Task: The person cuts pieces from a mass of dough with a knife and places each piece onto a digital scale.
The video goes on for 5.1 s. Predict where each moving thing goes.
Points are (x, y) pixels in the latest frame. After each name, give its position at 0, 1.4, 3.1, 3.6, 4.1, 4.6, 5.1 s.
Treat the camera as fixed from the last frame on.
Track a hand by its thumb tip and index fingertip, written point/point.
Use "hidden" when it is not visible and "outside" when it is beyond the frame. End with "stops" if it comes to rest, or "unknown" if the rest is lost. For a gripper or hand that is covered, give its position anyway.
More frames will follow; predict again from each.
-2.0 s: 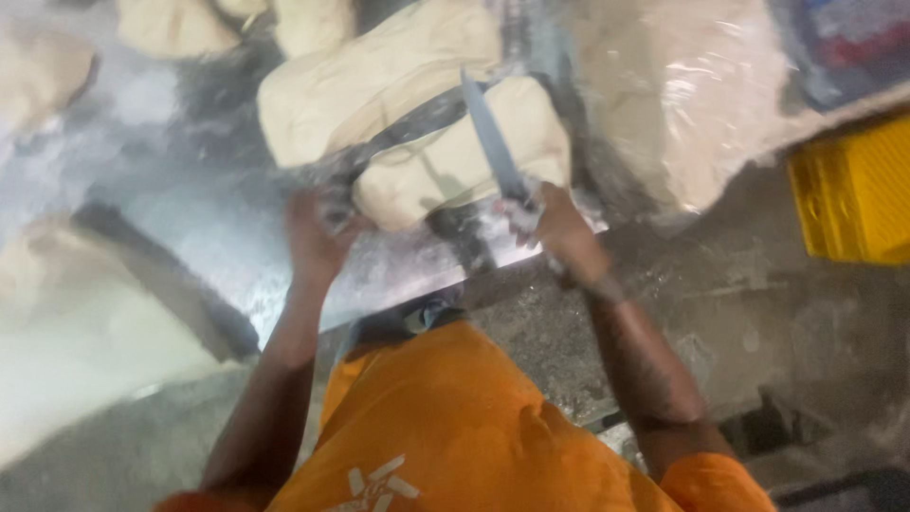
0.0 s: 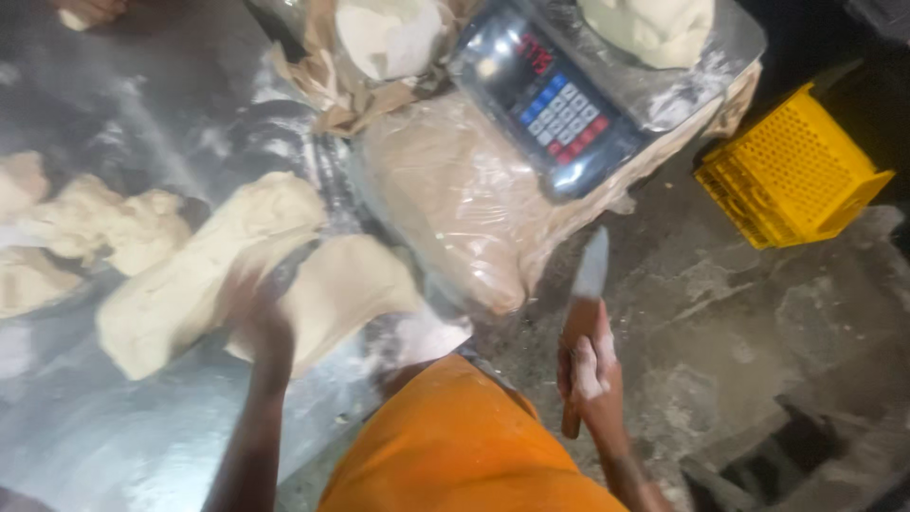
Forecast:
kitchen knife: (584, 313) (657, 60) (750, 252) (746, 285) (508, 225) (300, 282) (464, 293)
smooth oval dough piece: (647, 26) (647, 26) (647, 26) outside hidden hidden (225, 117)
right hand: (584, 342)/(596, 299) (671, 95)/(666, 86) (728, 293)/(768, 250) (722, 260)/(748, 221) (527, 280)/(520, 260) (338, 299)/(313, 279) (485, 337)/(472, 295)

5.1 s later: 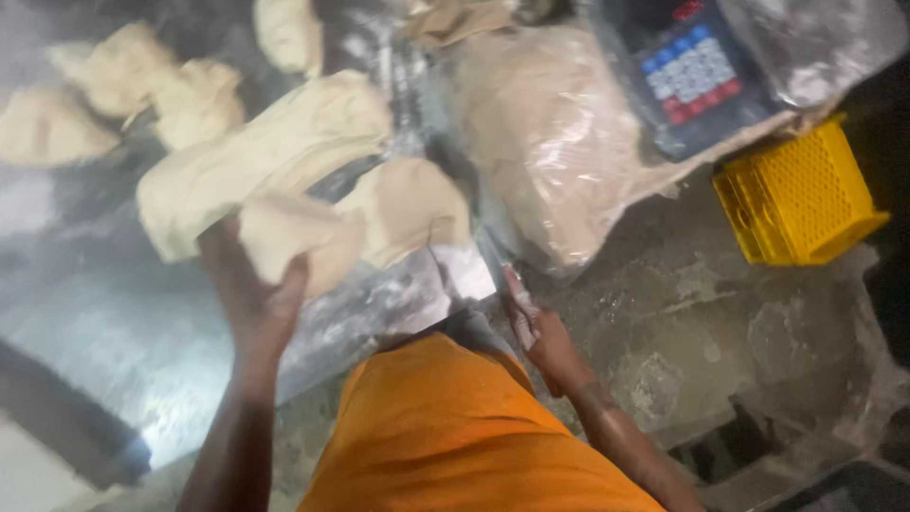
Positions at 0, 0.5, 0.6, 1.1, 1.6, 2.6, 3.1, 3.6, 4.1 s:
kitchen knife: (506, 277) (664, 337) (660, 346) (481, 255) (344, 226) (673, 318) (519, 260) (415, 257) (696, 293)
wedge-shaped dough piece: (299, 239) (767, 40) outside hidden hidden outside (841, 17) outside outside
right hand: (519, 327)/(514, 281) (652, 366)/(682, 334) (653, 373)/(683, 340) (506, 292)/(500, 241) (382, 263)/(371, 242) (668, 332)/(698, 304) (529, 300)/(533, 252) (447, 295)/(432, 241) (685, 320)/(711, 290)

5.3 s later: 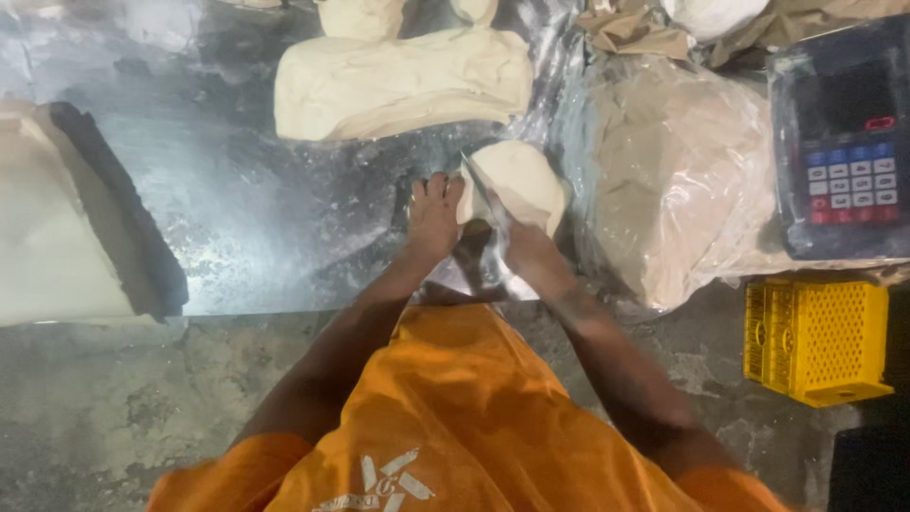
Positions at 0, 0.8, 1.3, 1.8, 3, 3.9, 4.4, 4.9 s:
kitchen knife: (488, 199) (660, 373) (694, 428) (549, 259) (735, 386) (523, 204) (619, 300) (740, 403)
lumpy dough piece: hidden (877, 144) outside hidden outside hidden hidden outside
left hand: (456, 224)/(456, 173) (783, 184)/(826, 80) outside (480, 198)/(470, 188) outside (485, 178)/(482, 169) (561, 121)/(567, 110) outside
right hand: (505, 228)/(494, 181) (649, 416)/(679, 378) (681, 455)/(716, 431) (561, 309)/(567, 255) (724, 403)/(758, 386) (522, 213)/(532, 161) (615, 337)/(624, 300) (727, 416)/(763, 400)

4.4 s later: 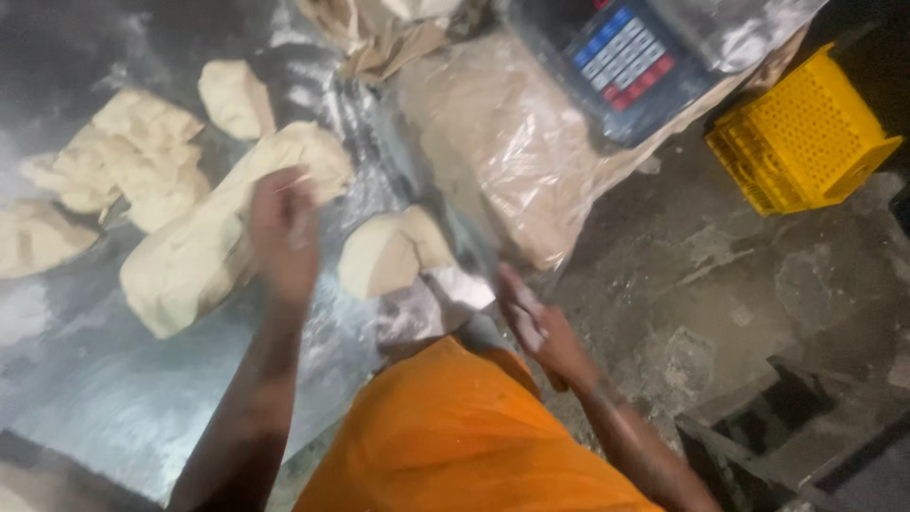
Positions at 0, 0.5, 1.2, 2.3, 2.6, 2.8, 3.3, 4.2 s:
kitchen knife: (493, 277) (661, 288) (387, 274) (718, 305) (626, 285) (476, 249) (416, 273) (722, 288)
left hand: (311, 196)/(311, 184) outside (345, 262)/(339, 257) outside (353, 253)/(349, 244) (351, 280)/(346, 274) (342, 274)/(329, 264) (606, 133)/(611, 106)
right hand: (512, 308)/(497, 275) (655, 308)/(680, 272) (411, 288)/(386, 249) (711, 320)/(744, 291) (628, 295)/(638, 252) (493, 269)/(478, 224) (443, 299)/(421, 252) (717, 310)/(742, 280)

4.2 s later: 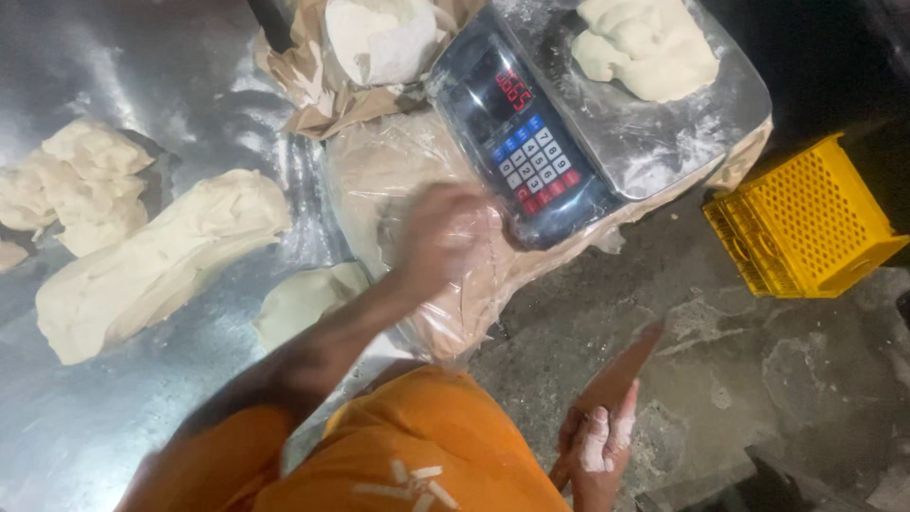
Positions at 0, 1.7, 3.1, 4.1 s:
kitchen knife: (609, 391) (570, 358) (509, 341) (429, 283)
lumpy dough piece: (647, 46) (655, 45) (624, 52) hidden
left hand: (474, 230)/(479, 205) (650, 17)/(648, 17) (606, 117)/(623, 36) (224, 154)/(154, 64)
right hand: (597, 416)/(631, 385) (561, 383)/(595, 349) (497, 375)/(529, 339) (436, 314)/(430, 305)

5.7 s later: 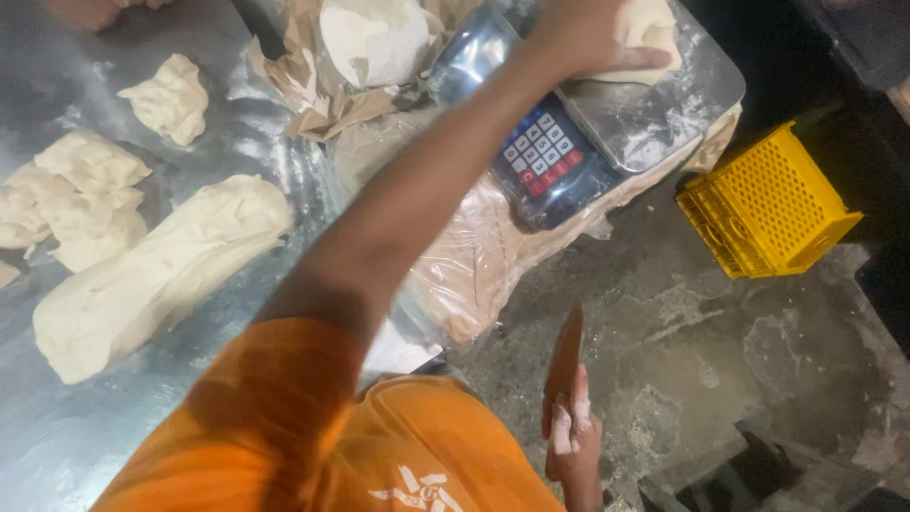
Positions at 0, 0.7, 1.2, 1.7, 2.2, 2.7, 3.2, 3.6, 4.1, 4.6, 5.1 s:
kitchen knife: (563, 377) (323, 330) (460, 277) (617, 138) (626, 180) (562, 331) (550, 352) (371, 341) (361, 346) (547, 377) (525, 363)
squarish dough piece: (640, 36) hidden hidden (613, 58) stops
left hand: (652, 47)/(624, 4) (309, 298)/(299, 290) (326, 272)/(320, 257) (552, 52)/(539, 26) (355, 113)/(319, 79) (335, 308)/(330, 283) (305, 218)/(305, 208) (304, 329)/(298, 320) (262, 316)/(255, 310) (597, 44)/(594, 34) (299, 306)/(300, 299)
right hand: (563, 407)/(584, 367) (342, 364)/(330, 311) (461, 317)/(462, 308) (634, 194)/(627, 175) (647, 211)/(640, 174) (571, 363)/(592, 311) (555, 382)/(568, 331) (395, 364)/(375, 327) (384, 372)/(369, 342) (547, 405)/(571, 365) (530, 381)/(545, 340)

